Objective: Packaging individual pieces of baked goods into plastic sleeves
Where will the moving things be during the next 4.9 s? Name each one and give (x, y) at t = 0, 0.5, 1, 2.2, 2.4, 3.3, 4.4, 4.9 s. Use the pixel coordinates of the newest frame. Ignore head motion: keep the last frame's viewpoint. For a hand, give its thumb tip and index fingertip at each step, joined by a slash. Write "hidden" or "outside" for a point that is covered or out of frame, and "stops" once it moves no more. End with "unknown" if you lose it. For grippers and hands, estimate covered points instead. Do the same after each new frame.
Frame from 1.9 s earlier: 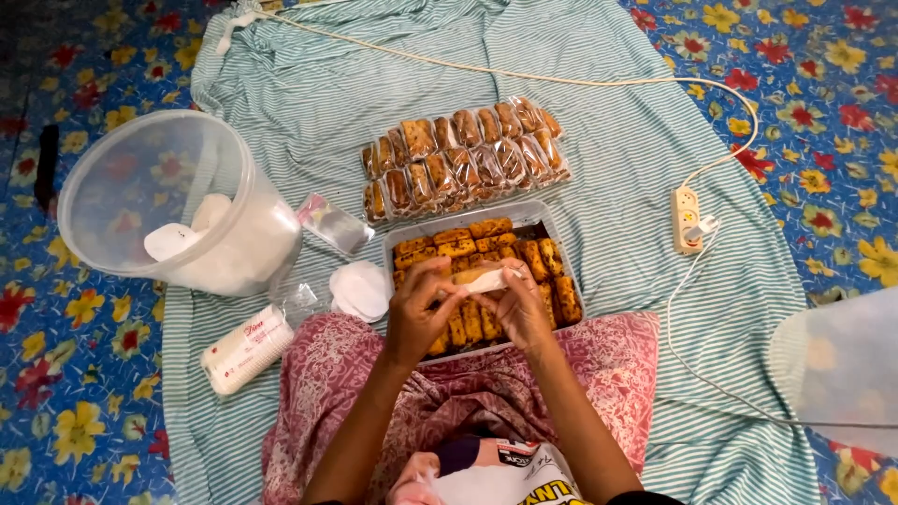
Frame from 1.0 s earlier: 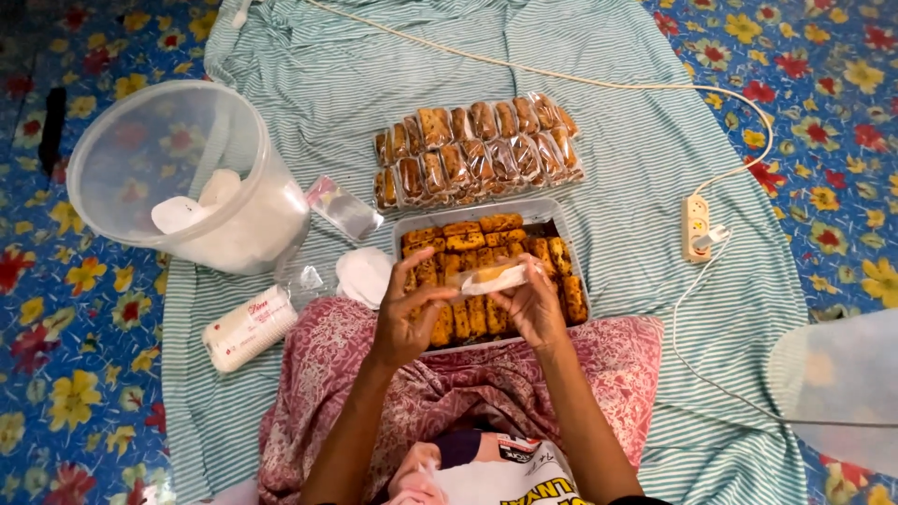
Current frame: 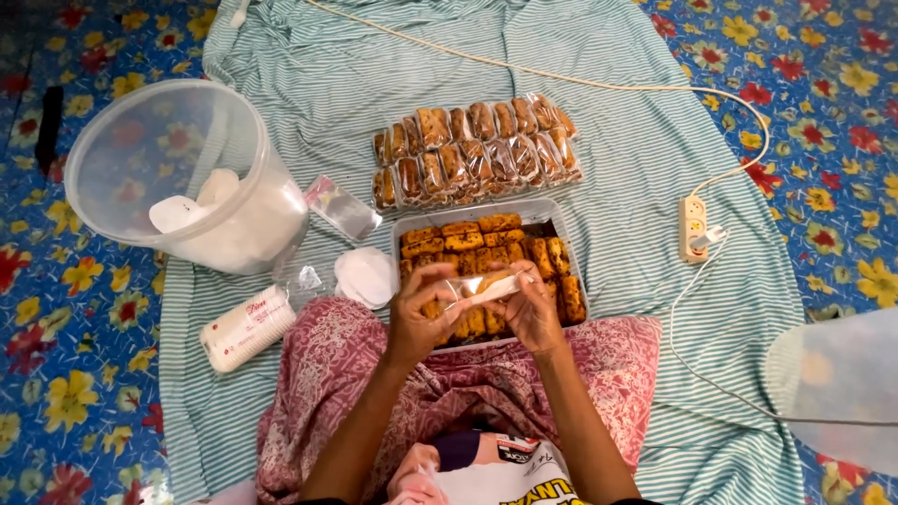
baked pastry with white liner in a clear sleeve: (487, 288) (491, 287) (493, 283) (505, 272) (502, 273) (506, 269) (497, 258) (489, 266)
left hand: (475, 305)/(460, 302) (467, 299)/(461, 298) (474, 297)/(462, 296) (487, 302)/(480, 301) (490, 302)/(485, 305) (493, 298)/(492, 301) (477, 283)/(486, 272) (474, 282)/(482, 272)
right hand: (523, 275)/(514, 268) (527, 277)/(519, 276) (530, 274)/(525, 260) (517, 277)/(510, 253) (502, 286)/(510, 254) (499, 285)/(508, 267) (502, 264)/(505, 248) (513, 256)/(514, 252)

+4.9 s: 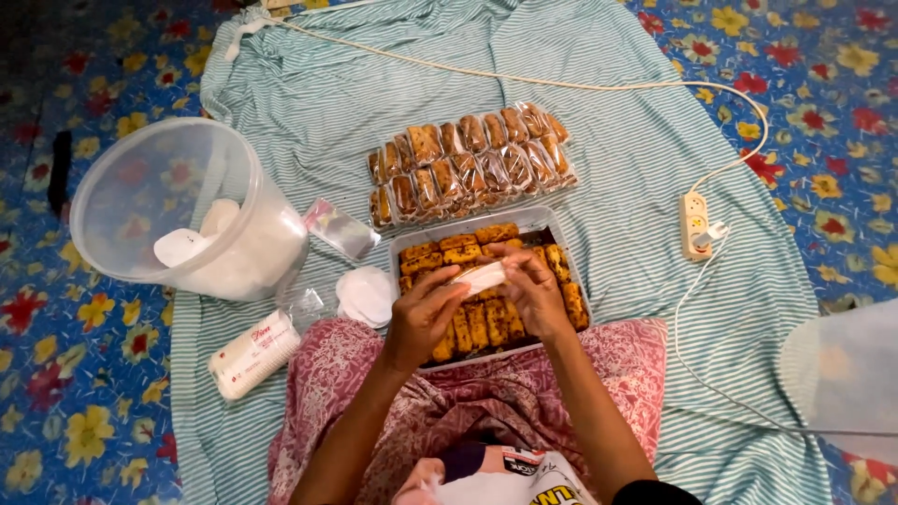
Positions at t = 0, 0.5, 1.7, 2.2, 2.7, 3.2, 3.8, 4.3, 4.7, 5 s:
baked pastry with white liner in a clear sleeve: (480, 278) (479, 286) (491, 266) (491, 258) (505, 273) (520, 278) (516, 284) (509, 284) (502, 283) (499, 282)
left hand: (465, 295)/(472, 285) (456, 304)/(461, 301) (471, 293)/(466, 295) (474, 285)/(475, 284) (484, 310)/(492, 306) (442, 310)/(435, 293) (458, 335)/(459, 334) (452, 337)/(459, 326) (454, 338)/(465, 309) (454, 342)/(468, 310)
right hand: (505, 266)/(505, 261) (514, 272)/(517, 270) (498, 273)/(518, 242) (508, 289)/(503, 272) (522, 264)/(497, 263) (526, 266)/(518, 258) (522, 268)/(511, 268) (527, 265)/(514, 262) (510, 269)/(496, 268) (505, 271)/(492, 270)

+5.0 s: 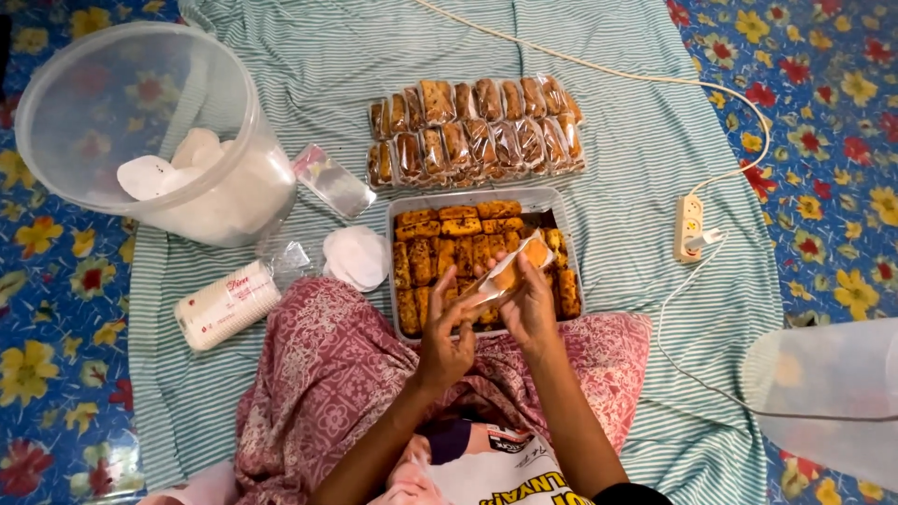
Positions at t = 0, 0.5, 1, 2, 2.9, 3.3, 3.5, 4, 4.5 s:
baked pastry with white liner in a clear sleeve: (516, 265) (523, 259) (541, 259) (529, 284) (484, 309) (468, 299) (467, 300) (459, 294) (479, 196)
left hand: (462, 321)/(484, 291) (481, 340)/(493, 292) (477, 325)/(477, 298) (473, 318)/(499, 335) (486, 335)/(487, 327) (474, 326)/(468, 323) (468, 325)/(464, 317) (460, 322)/(451, 296) (423, 291)/(403, 265)
right hand: (523, 254)/(507, 251) (507, 260)/(506, 254) (538, 247)/(533, 241) (545, 270)/(526, 263) (475, 312)/(473, 299) (474, 317)/(480, 291) (467, 315)/(467, 297) (456, 309)/(457, 301) (475, 203)/(478, 207)

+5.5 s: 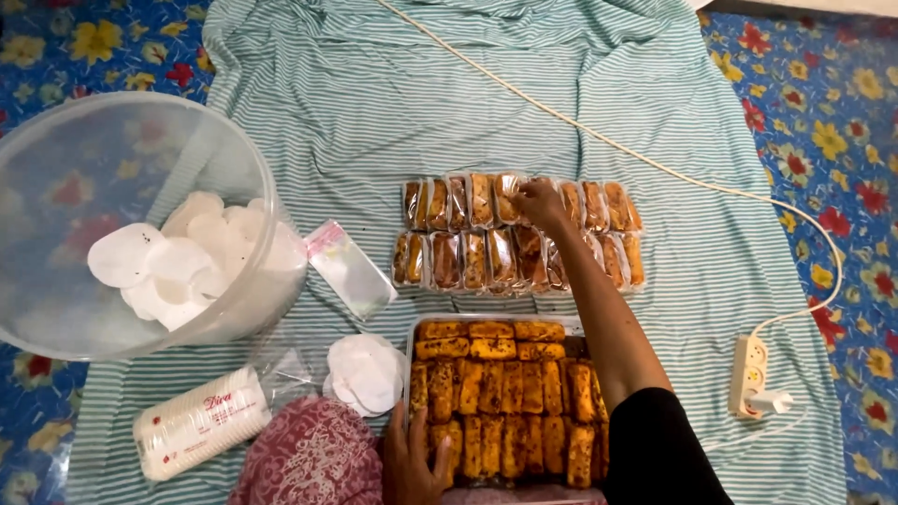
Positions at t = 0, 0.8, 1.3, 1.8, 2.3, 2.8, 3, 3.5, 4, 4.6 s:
empty clear plastic sleeve: hidden hidden hidden hidden hidden hidden hidden (281, 389) (281, 389) (313, 363)
left hand: (446, 436)/(423, 408) (442, 438)/(421, 409) (443, 437)/(422, 407) (484, 468)/(481, 457) outside/(531, 454) outside/(578, 492) outside (430, 427)/(432, 426) (350, 366)/(338, 349) (366, 355)/(361, 341)
right hand: (512, 194)/(512, 206) (515, 220)/(524, 204) (546, 419)/(530, 424) (578, 467)/(566, 465) outside outside/(548, 470) (582, 489)/(626, 464) outside/(636, 490) stops

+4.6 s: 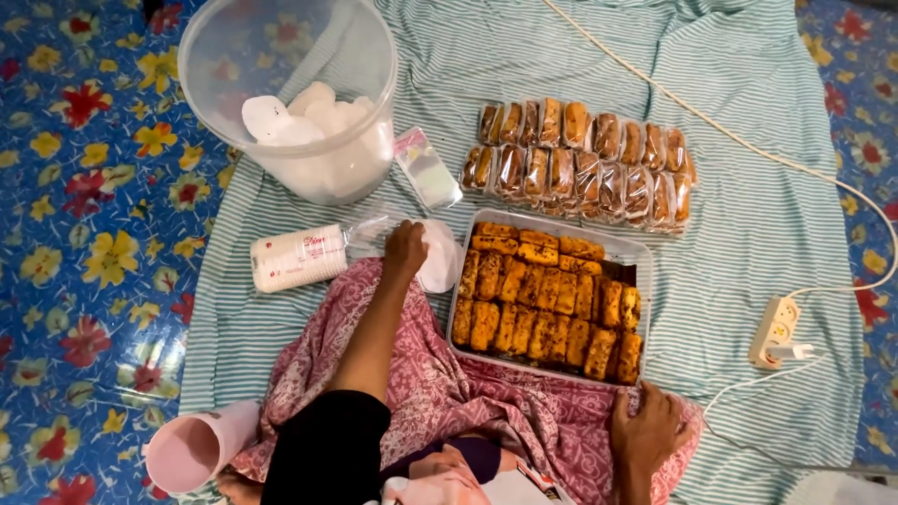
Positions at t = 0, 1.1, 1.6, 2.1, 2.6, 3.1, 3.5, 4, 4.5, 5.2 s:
empty clear plastic sleeve: (386, 227) (518, 355) (516, 334) (508, 331) (526, 333) (595, 340) (547, 338) (548, 336) (556, 335) (556, 335)
left hand: (424, 244)/(422, 230) (495, 318)/(496, 320) (477, 302)/(494, 305) (477, 323)/(460, 294) (527, 351)/(521, 336) (427, 263)/(423, 251) (434, 263)/(418, 238) (434, 262)/(420, 240) (427, 259)/(426, 246) (426, 252)/(427, 246)
right hand: (623, 394)/(643, 384) (550, 355)/(542, 336) (541, 358)/(548, 345) (540, 355)/(557, 341) (520, 359)/(539, 335) (598, 350)/(600, 343) (515, 377)/(525, 360) (524, 379)/(545, 365) (539, 380)/(551, 364) (566, 396)/(577, 376)

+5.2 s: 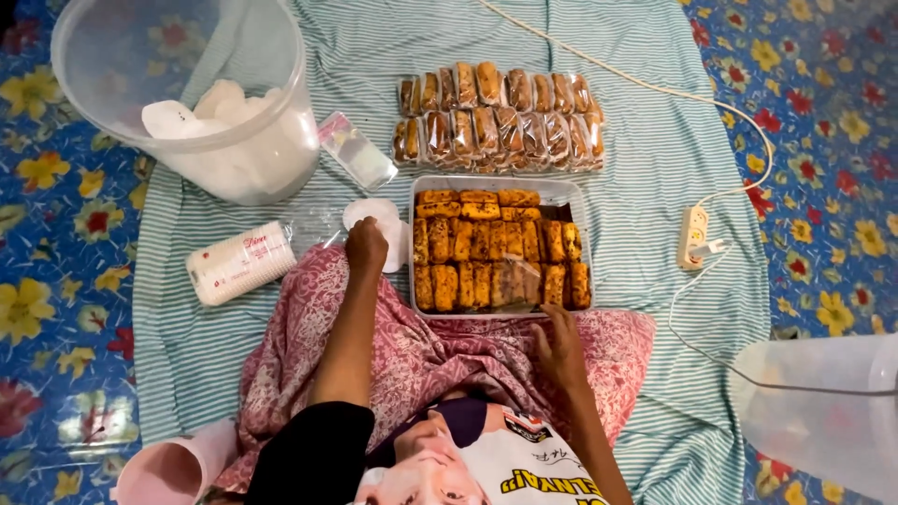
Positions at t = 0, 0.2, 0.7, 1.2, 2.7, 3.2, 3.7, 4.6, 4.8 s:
white oval paper liner: (373, 223) (373, 222) (375, 226) (474, 286) (467, 259) (457, 263) (447, 266) (456, 271) (459, 266)
left hand: (375, 230)/(374, 225) (369, 223)/(371, 221) (353, 225)/(350, 216) (454, 268)/(454, 258) (472, 247)/(477, 252) (462, 253)/(466, 258) (451, 253)/(457, 259) (434, 254)/(449, 252) (441, 249)/(456, 248)
right hand: (534, 328)/(540, 308) (536, 333)/(545, 312) (536, 327)/(543, 308) (486, 299)/(486, 290) (521, 266)/(540, 247) (523, 261)/(541, 248) (517, 263)/(537, 248) (542, 240)/(547, 231) (536, 243)/(540, 230)

